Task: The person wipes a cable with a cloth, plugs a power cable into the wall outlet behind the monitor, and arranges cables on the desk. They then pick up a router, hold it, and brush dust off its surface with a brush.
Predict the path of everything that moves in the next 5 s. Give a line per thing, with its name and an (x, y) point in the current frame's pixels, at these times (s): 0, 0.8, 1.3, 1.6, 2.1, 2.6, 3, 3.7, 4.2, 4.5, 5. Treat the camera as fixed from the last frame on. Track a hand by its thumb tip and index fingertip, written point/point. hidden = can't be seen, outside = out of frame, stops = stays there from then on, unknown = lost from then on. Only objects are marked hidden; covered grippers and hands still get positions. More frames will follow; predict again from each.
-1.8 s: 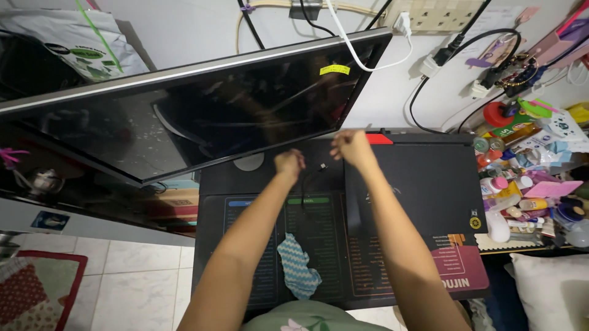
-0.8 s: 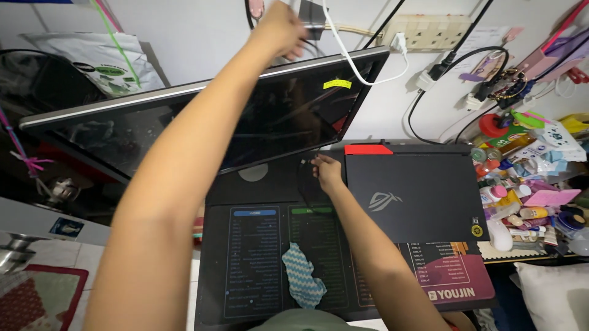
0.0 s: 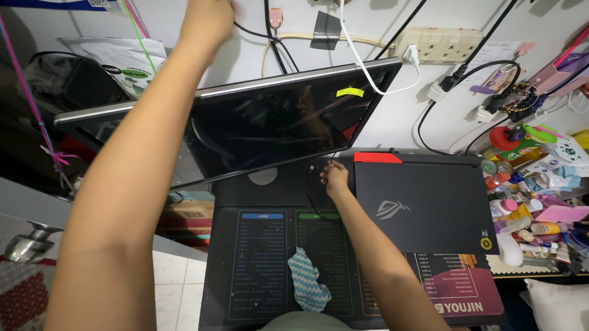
black USB cable: (312, 196) (313, 194) (312, 200) (314, 203) (312, 197) (313, 184) (311, 190) (315, 194) (314, 190) (313, 194) (307, 195)
left hand: (228, 2)/(236, 9) (182, 10)/outside (204, 41)/(210, 21) (203, 62)/(210, 56) unknown
right hand: (330, 165)/(328, 161) (325, 160)/(327, 159) (310, 174)/(309, 172) (310, 179)/(309, 176) (304, 174)/(304, 173) (319, 168)/(324, 163) (323, 173)/(324, 168) (329, 187)/(329, 175) (326, 186)/(326, 183) (316, 195)/(314, 188) (309, 193)/(307, 188)

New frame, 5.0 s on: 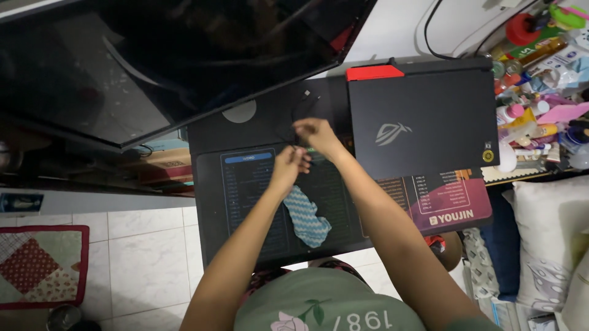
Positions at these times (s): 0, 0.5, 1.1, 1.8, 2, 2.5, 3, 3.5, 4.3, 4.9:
black USB cable: (296, 133) (284, 139) (304, 142) (335, 122) (355, 117) (350, 95) (335, 107) (328, 121) (358, 136) (351, 135)
black laptop with red corner: (421, 120) (421, 120) (421, 120) (421, 120) (421, 120) (410, 131) (394, 132) (382, 136) (414, 129) (446, 118)
white wireless mouse: (506, 156) (506, 156) (506, 156) (506, 156) (506, 156) (506, 156) (506, 156) (509, 157) (499, 173) (466, 168)
left hand: (301, 148)/(306, 151) (257, 121)/(264, 120) (263, 108)/(263, 99) (332, 135)/(334, 133) (344, 115)/(354, 117) (360, 92)/(361, 102) (345, 102)/(339, 110) (332, 116)/(322, 117) (368, 130)/(347, 145) (530, 193)/(515, 119)
right hand: (298, 131)/(295, 125) (321, 123)/(316, 110) (327, 149)/(326, 137) (357, 114)/(356, 119) (367, 116)/(363, 121) (428, 77)/(423, 65) (440, 66)/(438, 64) (550, 129)/(556, 117) (515, 171)/(531, 170) (545, 156)/(505, 147)

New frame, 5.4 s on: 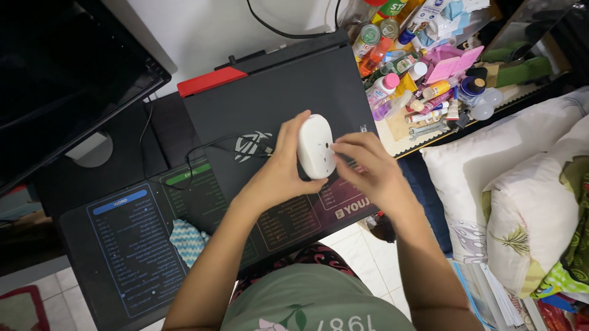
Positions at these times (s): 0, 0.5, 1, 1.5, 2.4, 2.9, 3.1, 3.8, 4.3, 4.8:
white wireless mouse: (316, 147) (308, 161) (303, 163) (301, 158) (293, 159) (287, 155) (286, 156) (286, 156) (286, 161) (282, 150)
small white USB receiver: hidden hidden hidden hidden hidden hidden hidden hidden (292, 159) (289, 147)
left hand: (323, 184)/(308, 111) (314, 198)/(308, 124) (308, 202)/(305, 127) (306, 196)/(295, 122) (298, 196)/(294, 120) (294, 191)/(285, 117) (292, 192)/(284, 115) (290, 194)/(286, 115) (288, 196)/(284, 124) (289, 184)/(278, 112)
right hand: (339, 165)/(336, 148) (319, 181)/(314, 161) (314, 175)/(313, 162) (312, 170)/(308, 156) (301, 170)/(298, 154) (298, 166)/(295, 150) (296, 165)/(288, 149) (300, 167)/(294, 149) (297, 170)/(297, 153) (293, 147)/(291, 138)

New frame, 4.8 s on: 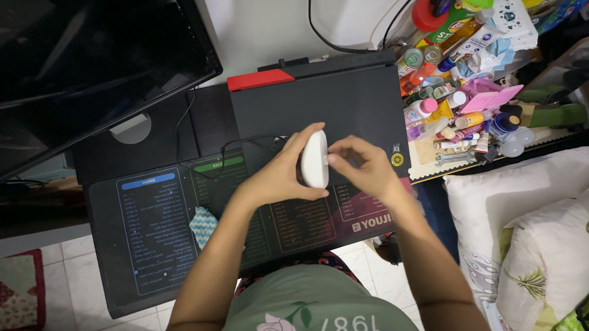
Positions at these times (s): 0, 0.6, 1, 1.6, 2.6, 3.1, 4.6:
white wireless mouse: (315, 160) (306, 131) (298, 116) (298, 110) (207, 129) (216, 130) (217, 136)
small white USB receiver: (327, 159) (350, 107) (345, 53) (330, 55) (368, 81) (375, 86) (412, 74)
left hand: (324, 196)/(324, 125) (322, 166)/(303, 99) (317, 151)/(283, 95) (315, 145)/(281, 95) (213, 144)/(206, 122) (223, 145)/(215, 123) (235, 98)/(233, 112)
right hand: (330, 160)/(329, 151) (353, 112)/(349, 101) (343, 54)/(341, 51) (333, 57)/(329, 58) (369, 84)/(370, 80) (376, 90)/(376, 87) (412, 75)/(420, 70)

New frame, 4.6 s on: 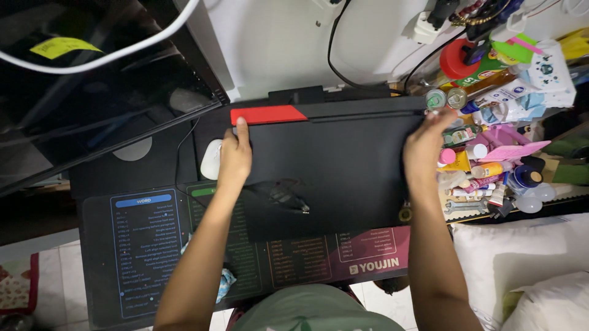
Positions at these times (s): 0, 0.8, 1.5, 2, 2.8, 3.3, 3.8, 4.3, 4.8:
black laptop with red corner: (327, 168) (349, 152) (349, 182) (341, 186) (340, 201) (344, 204) (343, 205) (341, 205) (342, 211)
small white USB receiver: (431, 112) (519, 124) (497, 191) (534, 185) (419, 198) (415, 203) (411, 206) (406, 207) (413, 207)
left hand: (240, 118)/(237, 127) (215, 136)/(220, 125) (214, 206)/(221, 178) (217, 210)/(220, 179) (218, 224)/(222, 189) (219, 225)/(222, 189) (216, 228)/(221, 192) (215, 231)/(219, 192) (218, 238)/(222, 195)
right hand: (430, 114)/(439, 110) (508, 124)/(523, 118) (493, 189)/(496, 183) (527, 188)/(536, 184) (428, 202)/(428, 192) (442, 219)/(423, 207) (412, 218)/(418, 206) (413, 219)/(412, 208) (400, 223)/(436, 206)

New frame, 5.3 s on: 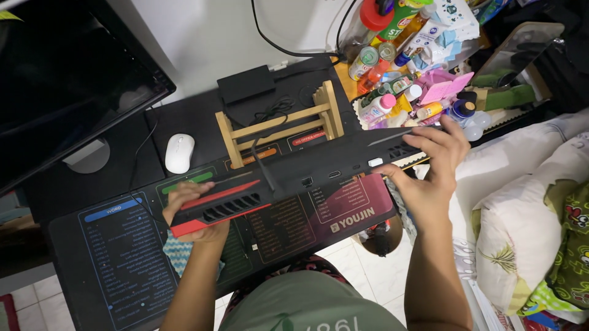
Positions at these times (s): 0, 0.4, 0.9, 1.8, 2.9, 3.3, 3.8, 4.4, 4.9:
black laptop with red corner: (315, 173) (321, 174) (333, 152) (327, 166) (321, 168) (319, 170) (312, 175) stops
small white USB receiver: (375, 162) (379, 165) (381, 145) (376, 160) (380, 157) (377, 160) (372, 164) stops
blue and white zigzag cloth: (180, 253) (180, 253) (180, 253) (324, 226) (322, 195) (349, 193) (408, 185) (425, 164) (431, 162)
left hand: (206, 232)/(194, 196) (218, 232)/(202, 195) (235, 200)/(212, 169) (231, 215)/(211, 182) (219, 219)/(201, 183) (218, 224)/(200, 185) (212, 223)/(194, 185) stops
right hand: (373, 167)/(410, 140) (375, 170)/(412, 145) (280, 250)/(277, 243) (337, 220)/(343, 209) (321, 211)/(324, 178) (344, 205)/(350, 177) (399, 197)/(405, 170) (408, 185)/(409, 160) (418, 178)/(417, 157)

